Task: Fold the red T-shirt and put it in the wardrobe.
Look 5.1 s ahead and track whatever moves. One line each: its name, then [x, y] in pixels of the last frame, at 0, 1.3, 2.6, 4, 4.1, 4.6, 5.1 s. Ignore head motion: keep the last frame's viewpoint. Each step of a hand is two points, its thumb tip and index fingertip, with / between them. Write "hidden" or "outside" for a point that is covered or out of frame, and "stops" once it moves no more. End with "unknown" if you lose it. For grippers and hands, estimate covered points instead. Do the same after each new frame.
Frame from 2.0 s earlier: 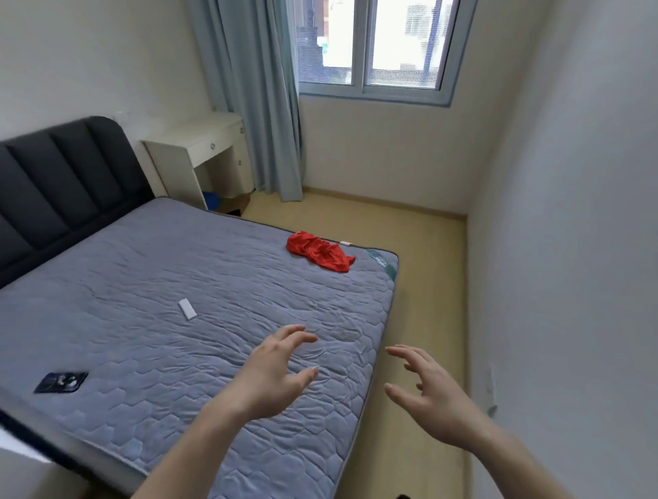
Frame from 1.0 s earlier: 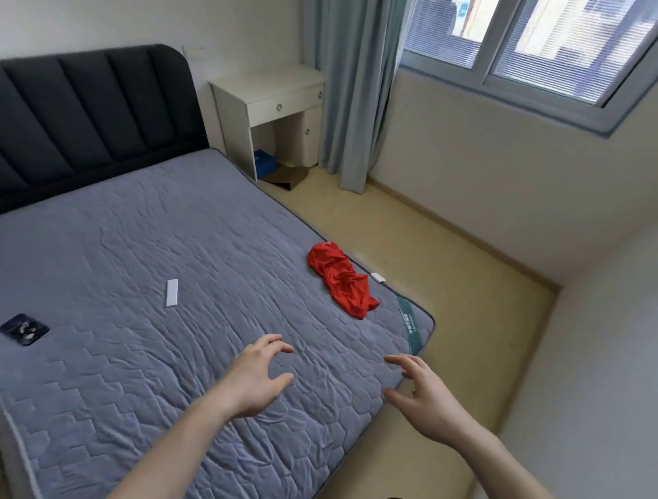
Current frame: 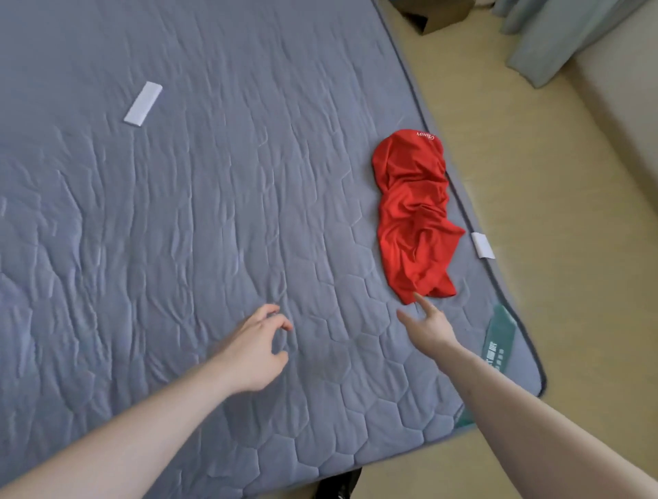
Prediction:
red T-shirt: [415, 216] [350, 261] outside [242, 354] [245, 353] [258, 336] [254, 326]
left hand: [286, 348]/[292, 327] [258, 300]/[271, 300] unknown
right hand: [397, 309]/[413, 294] [360, 382]/[374, 319] unknown

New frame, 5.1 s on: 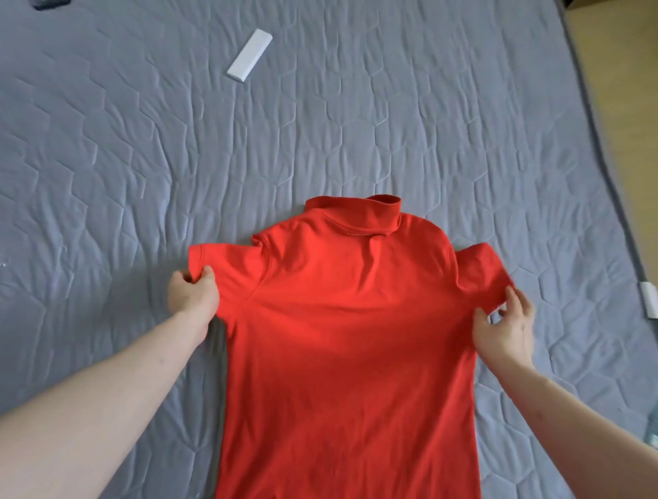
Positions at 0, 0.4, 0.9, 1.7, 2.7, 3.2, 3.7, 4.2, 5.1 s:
red T-shirt: [353, 350] [367, 359] [442, 371] [406, 373] [417, 379] [415, 374] [412, 376] [425, 383] [412, 394]
left hand: [206, 265]/[204, 277] [280, 270]/[273, 268] [492, 282]/[497, 261] outside [364, 266]/[356, 228] [395, 251]/[387, 258] [366, 269]/[373, 234] [400, 276]/[399, 271] [372, 279]/[365, 283]
right hand: [480, 311]/[503, 291] [438, 351]/[444, 315] [540, 361]/[531, 328] outside/[458, 467] [454, 401]/[465, 375] [429, 394]/[446, 365] [431, 386]/[448, 364] [440, 385]/[452, 367] [466, 296]/[461, 314]

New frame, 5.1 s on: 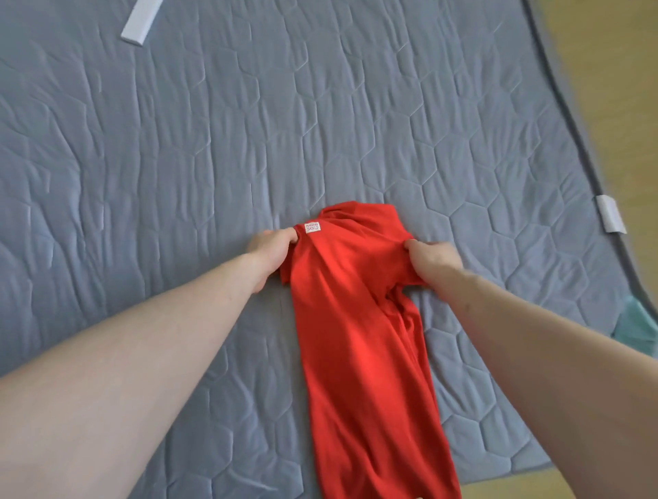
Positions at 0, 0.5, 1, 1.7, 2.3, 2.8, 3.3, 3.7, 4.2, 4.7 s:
red T-shirt: [365, 350] [362, 352] [360, 375] [363, 308] [352, 276] [335, 326] [297, 373] hidden hidden hidden
left hand: [302, 237]/[299, 243] [331, 446]/[316, 442] [318, 491]/[317, 494] [306, 290]/[301, 293] [336, 266]/[300, 215] [298, 290]/[296, 281] [233, 334]/[241, 327] unknown
right hand: [408, 240]/[409, 260] [421, 411]/[430, 415] outside/[423, 490] [434, 279]/[426, 288] [352, 267]/[393, 213] [366, 306]/[359, 295] [351, 356]/[343, 336] unknown

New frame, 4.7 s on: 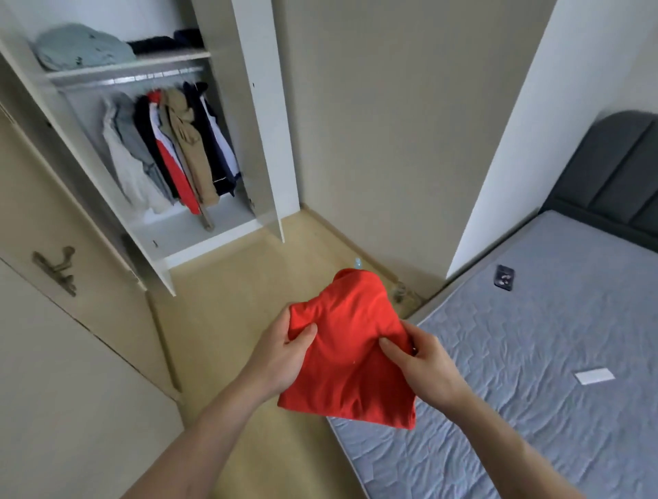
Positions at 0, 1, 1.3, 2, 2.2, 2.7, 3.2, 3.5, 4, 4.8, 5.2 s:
red T-shirt: [349, 353] [219, 123] [189, 98] [165, 70] [168, 63] [166, 47] [155, 41] [155, 43] [152, 43] [153, 48] [152, 43]
left hand: [312, 325]/[315, 317] [190, 102]/[192, 98] [161, 76]/[162, 72] [144, 54]/[144, 49] [149, 49]/[149, 44] [146, 34]/[145, 29] [136, 28]/[135, 25] [135, 29]/[135, 27] [131, 24]/[131, 27] [156, 52]/[148, 49] [155, 53]/[150, 50]
right hand: [380, 338]/[376, 329] [236, 103]/[234, 106] [206, 83]/[204, 85] [178, 57]/[177, 58] [181, 52]/[179, 52] [175, 38]/[173, 37] [160, 29]/[160, 26] [159, 30]/[161, 27] [159, 25]/[159, 19] [161, 51]/[164, 48] [161, 52]/[163, 50]

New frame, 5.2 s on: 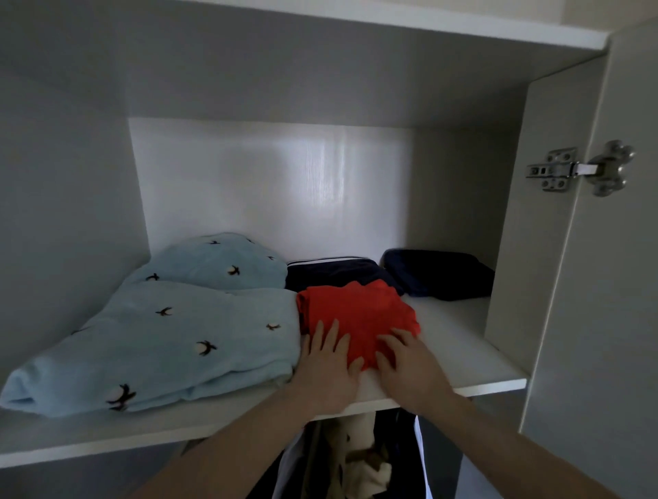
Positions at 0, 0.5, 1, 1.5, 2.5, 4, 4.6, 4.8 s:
white wardrobe door: outside outside outside outside outside [134, 400] [125, 370] [128, 358]
white wardrobe door: [607, 319] [607, 319] [607, 319] [607, 319] [607, 319] outside [577, 463] [522, 432]
left hand: [359, 354]/[345, 329] [359, 369]/[347, 337] [353, 458]/[335, 396] unknown
right hand: [377, 352]/[378, 334] [374, 362]/[379, 334] [405, 461]/[408, 398] unknown

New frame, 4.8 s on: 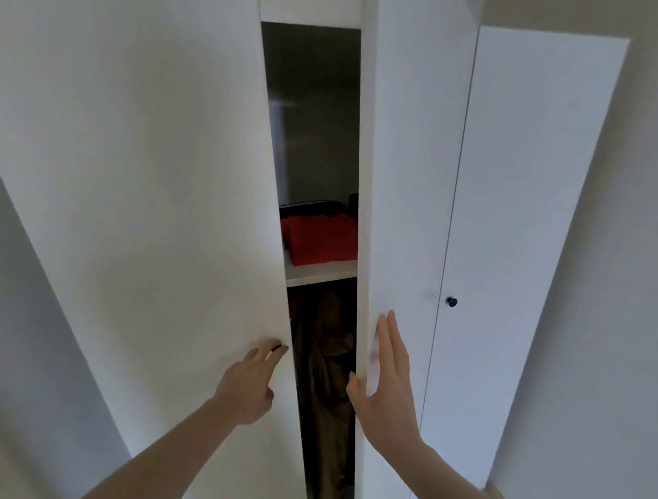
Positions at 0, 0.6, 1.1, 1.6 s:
white wardrobe door: [406, 262] [380, 259] [377, 253] [380, 246]
left hand: [267, 383]/[285, 340] [216, 335]/[223, 275] [212, 347]/[217, 281] [206, 348]/[217, 278]
right hand: [355, 372]/[385, 317] [307, 341]/[332, 297] [299, 338]/[314, 289] [297, 342]/[305, 290]

